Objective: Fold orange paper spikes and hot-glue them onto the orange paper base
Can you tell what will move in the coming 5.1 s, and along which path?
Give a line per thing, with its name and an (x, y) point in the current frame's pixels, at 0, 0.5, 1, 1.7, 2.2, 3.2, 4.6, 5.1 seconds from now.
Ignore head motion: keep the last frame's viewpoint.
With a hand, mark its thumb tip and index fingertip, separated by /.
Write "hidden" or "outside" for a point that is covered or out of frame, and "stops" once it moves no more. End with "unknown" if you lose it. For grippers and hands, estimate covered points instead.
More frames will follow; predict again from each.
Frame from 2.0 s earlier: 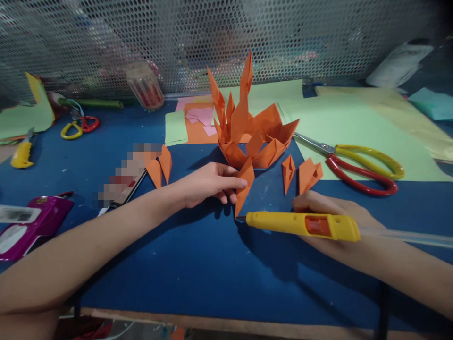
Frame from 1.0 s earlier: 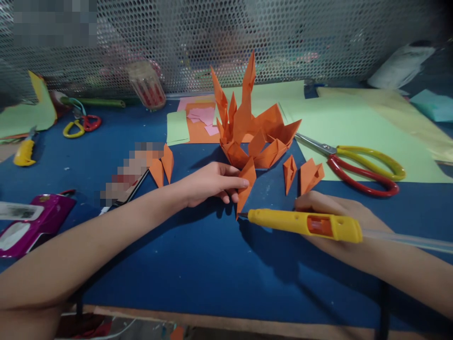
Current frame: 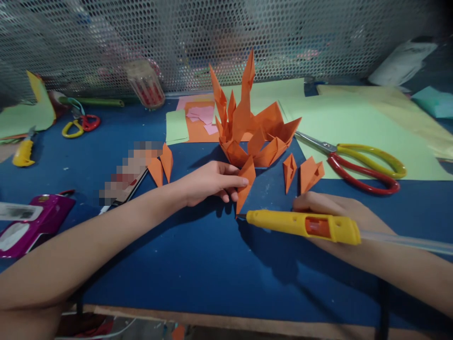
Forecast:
yellow hot glue gun: (304, 225) (305, 221) (308, 215) (311, 214) (310, 218) (312, 225) (350, 216) (350, 216)
folded orange paper spike: (246, 184) (245, 184) (245, 184) (245, 184) (245, 184) (245, 183) (332, 57) (312, 67)
left hand: (249, 184)/(245, 187) (249, 183)/(245, 188) (249, 184)/(245, 188) (249, 184)/(244, 188) (248, 184)/(244, 187) (249, 184)/(240, 186) (322, 74)/(330, 84) (307, 72)/(315, 54)
right hand: (295, 221)/(300, 222) (293, 217)/(297, 217) (295, 211)/(300, 208) (298, 211)/(301, 208) (302, 215)/(303, 213) (300, 222)/(304, 221) (311, 95)/(317, 118) (311, 84)/(310, 102)

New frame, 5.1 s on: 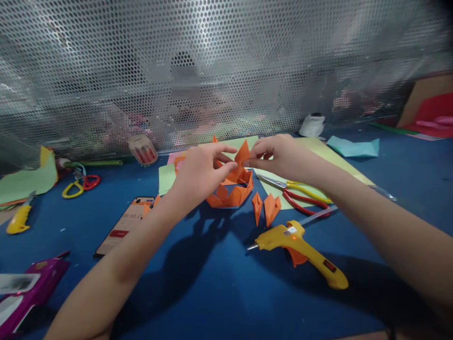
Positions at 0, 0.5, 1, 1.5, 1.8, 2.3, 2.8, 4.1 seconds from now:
folded orange paper spike: (242, 159) (236, 169) (237, 172) stops
left hand: (238, 165)/(241, 155) (230, 184)/(219, 192) (259, 245)/(245, 226) (250, 239)/(241, 219) (243, 236)/(239, 219) (246, 234)/(237, 212) (245, 234)/(236, 212) (257, 272)/(250, 233)
right hand: (245, 165)/(249, 171) (245, 173)/(246, 183) (242, 179)/(245, 184) (239, 182)/(242, 186) (237, 183)/(241, 185) (239, 187)/(236, 189) (240, 185)/(239, 189) (241, 194)/(243, 195)

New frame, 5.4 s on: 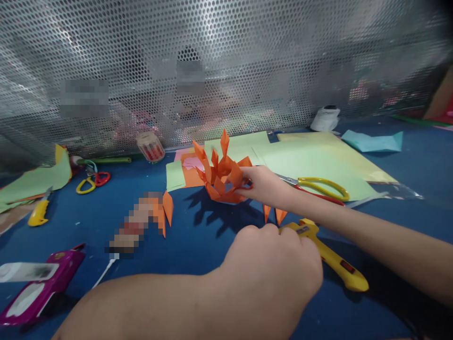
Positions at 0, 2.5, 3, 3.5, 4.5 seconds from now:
yellow hot glue gun: (310, 236) (291, 193) (283, 201) (276, 207) (270, 214)
folded orange paper spike: (236, 176) (199, 144) stops
folded orange paper spike: (267, 212) (230, 213) (230, 217) stops
left hand: (303, 275)/(290, 268) (237, 211)/(238, 213) (238, 217)/(238, 215) (240, 218)/(242, 215) (239, 221)/(241, 218)
right hand: (239, 190)/(232, 186) (294, 213)/(291, 209) unknown

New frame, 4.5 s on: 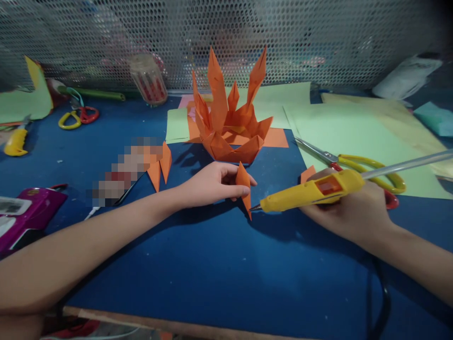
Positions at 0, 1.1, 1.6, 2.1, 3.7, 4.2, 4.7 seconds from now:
yellow hot glue gun: (315, 192) (316, 193) (313, 197) hidden (351, 222) stops
folded orange paper spike: (244, 188) (244, 188) (244, 188) (244, 188) (232, 96) (240, 94) (236, 116)
left hand: (253, 192)/(254, 189) (253, 192)/(254, 190) (252, 192)/(255, 190) (251, 191)/(255, 189) (237, 112)/(245, 101) (236, 103)/(261, 61) (225, 178)/(217, 179)

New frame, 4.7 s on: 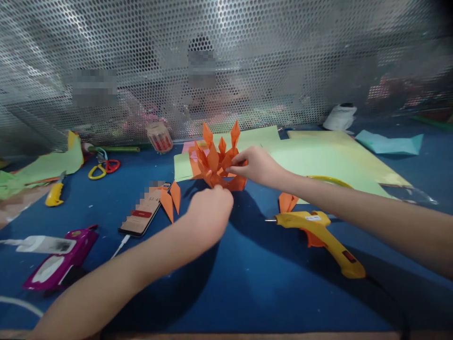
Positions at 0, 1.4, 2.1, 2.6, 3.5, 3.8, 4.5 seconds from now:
folded orange paper spike: (226, 162) (229, 171) (231, 170) (233, 170) (233, 172) stops
left hand: (225, 204)/(220, 205) (242, 210)/(235, 201) (241, 208)/(237, 197) (244, 212)/(238, 198) (224, 218)/(237, 200) stops
right hand: (229, 169)/(235, 175) (232, 181)/(239, 184) (232, 179)/(235, 181) (233, 180)/(235, 182) (232, 188)/(231, 179) stops

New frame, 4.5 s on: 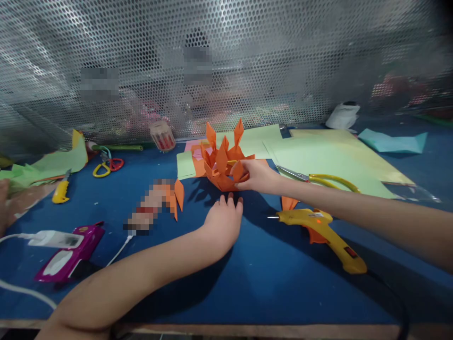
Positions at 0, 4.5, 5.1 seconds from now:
yellow hot glue gun: (316, 223) hidden (292, 223)
orange paper crown base: (226, 172) (245, 171) (245, 171)
folded orange paper spike: (237, 171) (233, 156) (233, 156)
folded orange paper spike: (179, 194) (245, 234) (242, 239)
left hand: (228, 217)/(238, 199) (242, 241)/(237, 239) (232, 246)/(235, 250)

